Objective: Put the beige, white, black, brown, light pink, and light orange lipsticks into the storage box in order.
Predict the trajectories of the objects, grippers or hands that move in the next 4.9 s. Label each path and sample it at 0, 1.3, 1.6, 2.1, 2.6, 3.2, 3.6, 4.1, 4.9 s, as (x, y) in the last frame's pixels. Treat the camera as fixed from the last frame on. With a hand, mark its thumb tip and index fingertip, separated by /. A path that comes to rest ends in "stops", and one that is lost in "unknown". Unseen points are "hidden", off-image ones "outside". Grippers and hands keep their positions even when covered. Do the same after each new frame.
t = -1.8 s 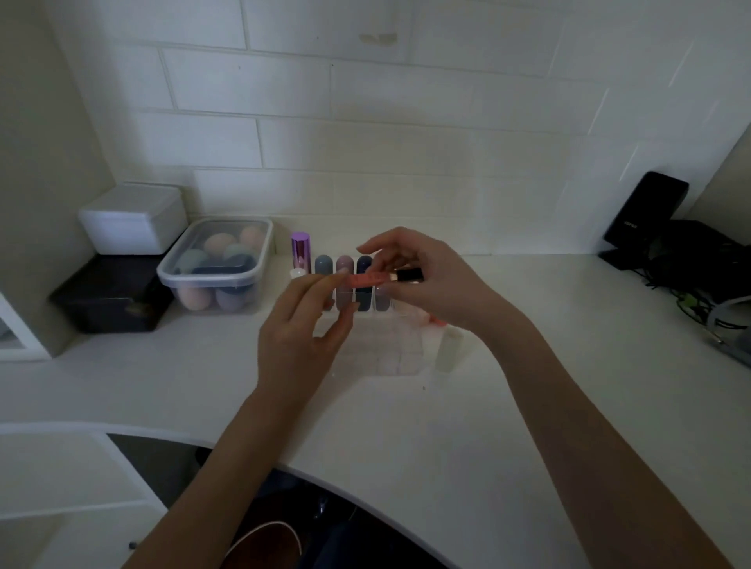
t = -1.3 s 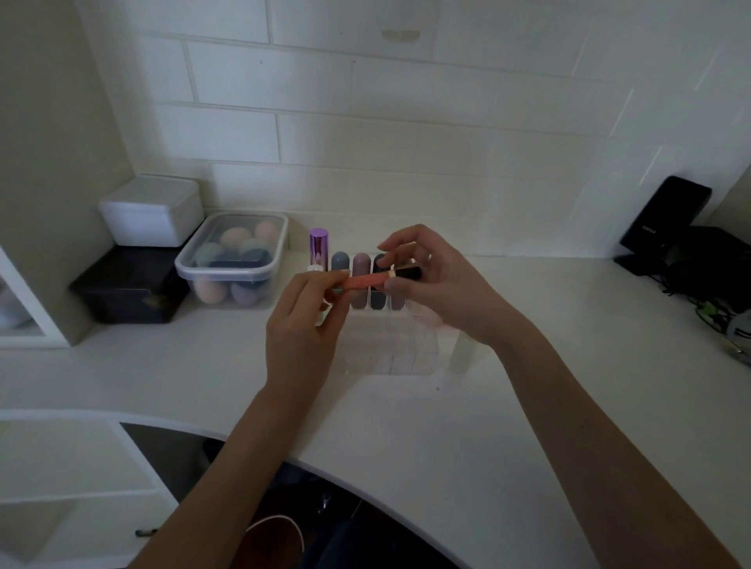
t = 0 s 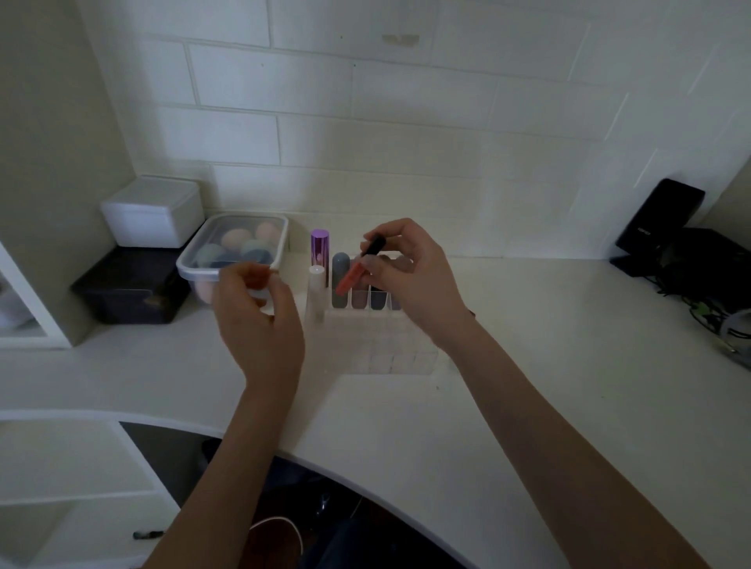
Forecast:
orange lip gloss with black cap: (360, 265) (345, 285) (344, 285) (344, 287) (344, 288) (346, 279) stops
brown lipstick: (459, 299) (459, 299) (451, 301) (454, 301) (467, 304) (362, 277) (372, 273) (364, 284) (364, 284)
pink lipstick with coral end: (451, 313) (451, 313) (451, 313) (451, 313) (451, 313) hidden hidden hidden (453, 269)
left hand: (271, 274)/(267, 269) (343, 283)/(337, 279) (343, 288)/(336, 280) (339, 290)/(324, 284) (335, 292)/(324, 292) (364, 300)/(356, 302) (335, 293)/(335, 271) (346, 290)/(349, 273) (352, 292)/(355, 279)
right hand: (370, 260)/(374, 243) (455, 292)/(452, 274) (434, 305)/(444, 287) (448, 322)/(444, 302) (460, 317)/(456, 308) (372, 285)/(354, 274) (365, 287)/(372, 270) (394, 275)/(390, 283) (455, 276)/(460, 266)

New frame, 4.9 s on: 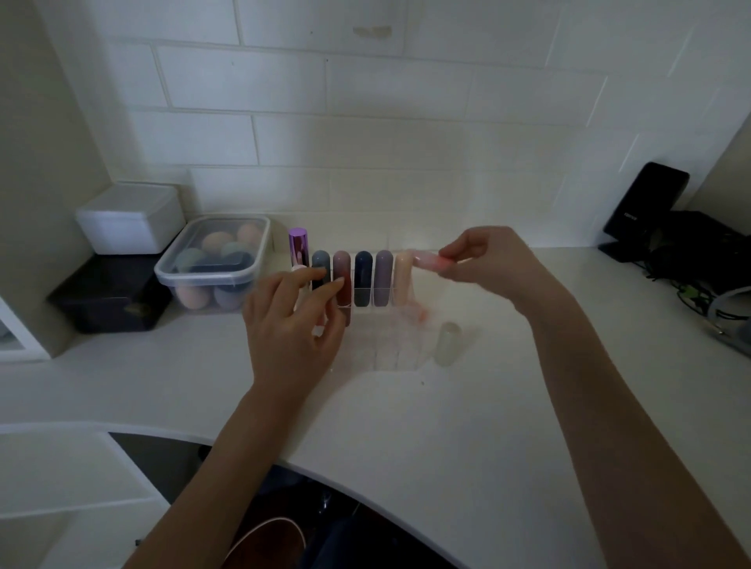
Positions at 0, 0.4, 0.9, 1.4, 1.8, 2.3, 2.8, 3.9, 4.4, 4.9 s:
pink lipstick with coral end: (433, 263) (383, 284) (375, 281) (362, 300) stops
pale peach lipstick: (417, 312) (417, 312) (417, 312) (417, 312) (417, 312) (421, 312) (441, 248) (377, 288) (366, 280) (385, 287)
left hand: (330, 291)/(334, 277) (354, 299)/(349, 271) (319, 289)/(316, 287) (342, 300)/(345, 299) (343, 303)/(340, 315) (348, 305)/(345, 315) (360, 296)/(357, 287) (372, 308)/(357, 279) (357, 303)/(345, 286) (334, 302)/(332, 297)
right hand: (436, 270)/(441, 259) (409, 303)/(404, 281) (382, 276)/(376, 268) (363, 287)/(360, 286) (416, 293)/(414, 275) (412, 316)/(399, 287) (461, 234)/(435, 242) (365, 246)/(381, 271) (374, 264)/(370, 264) (385, 275)/(382, 268)

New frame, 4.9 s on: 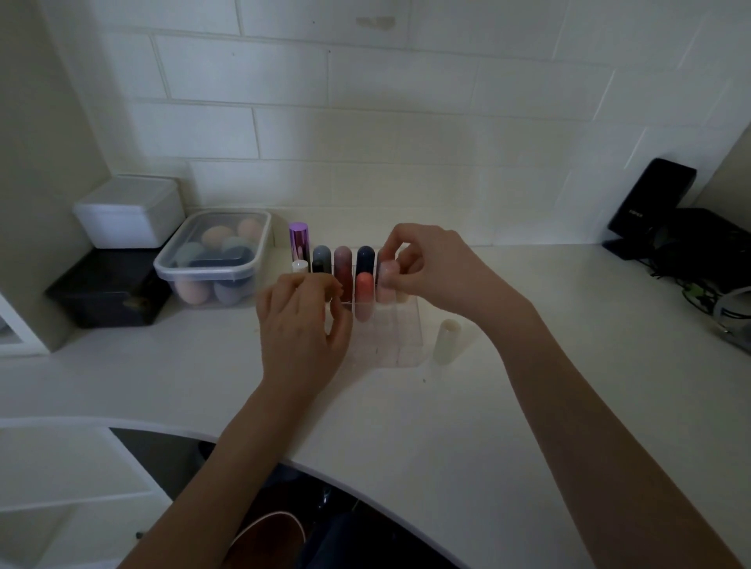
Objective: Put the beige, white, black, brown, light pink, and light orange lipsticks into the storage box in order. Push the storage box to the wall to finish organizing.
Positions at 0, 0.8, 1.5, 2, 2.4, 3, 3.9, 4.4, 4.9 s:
orange lip gloss with black cap: (320, 269) (320, 269) (320, 269) (320, 269) (320, 269) (320, 269) (320, 269) (297, 292) (295, 297)
pale peach lipstick: (387, 283) (384, 299) stops
cream white lipstick: (447, 340) (447, 341) (405, 299) (412, 278) (405, 298) (360, 246) stops
clear lipstick storage box: (365, 328) (365, 328) (365, 328) (365, 328) (365, 328) (356, 329) (344, 332) (335, 337) (334, 340)
left hand: (335, 298)/(333, 293) (341, 301)/(340, 298) (395, 317)/(385, 295) (367, 301)/(358, 309) (341, 297)/(339, 300) (293, 278)/(279, 262) (306, 291)/(299, 285) (302, 296)/(287, 288) (300, 304)/(287, 293)
right hand: (386, 271)/(384, 264) (439, 352)/(440, 322) (407, 303)/(403, 288) (410, 279)/(418, 259) (402, 284)/(400, 285) (401, 256)/(387, 248) (293, 227)/(295, 226) (309, 266)/(315, 254) (315, 266)/(314, 259)

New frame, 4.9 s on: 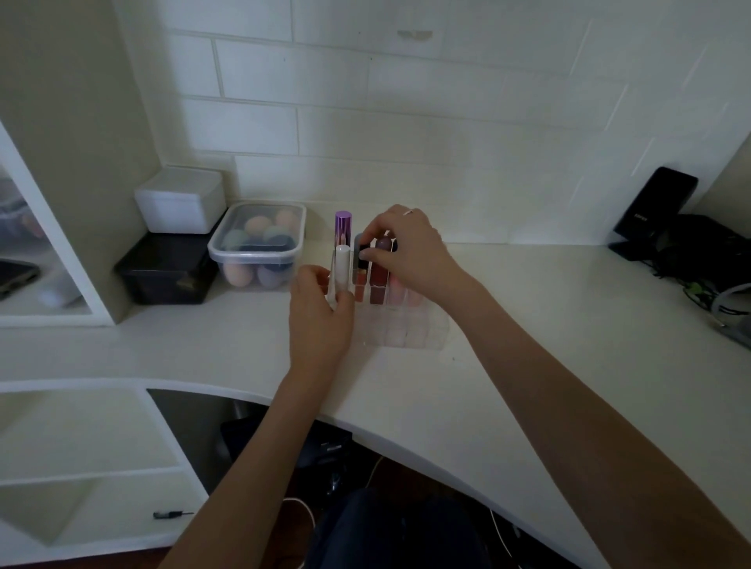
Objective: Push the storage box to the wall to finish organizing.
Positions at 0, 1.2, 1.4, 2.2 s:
orange lip gloss with black cap: (361, 272) (349, 203) stops
clear lipstick storage box: (390, 312) (375, 261) (365, 247) (358, 234)
left hand: (343, 287)/(332, 276) (360, 290)/(338, 260) (345, 289)/(335, 260) (334, 279)/(332, 258)
right hand: (358, 253)/(358, 246) (408, 290)/(410, 263) (390, 274)/(402, 249) (383, 270)/(400, 237)

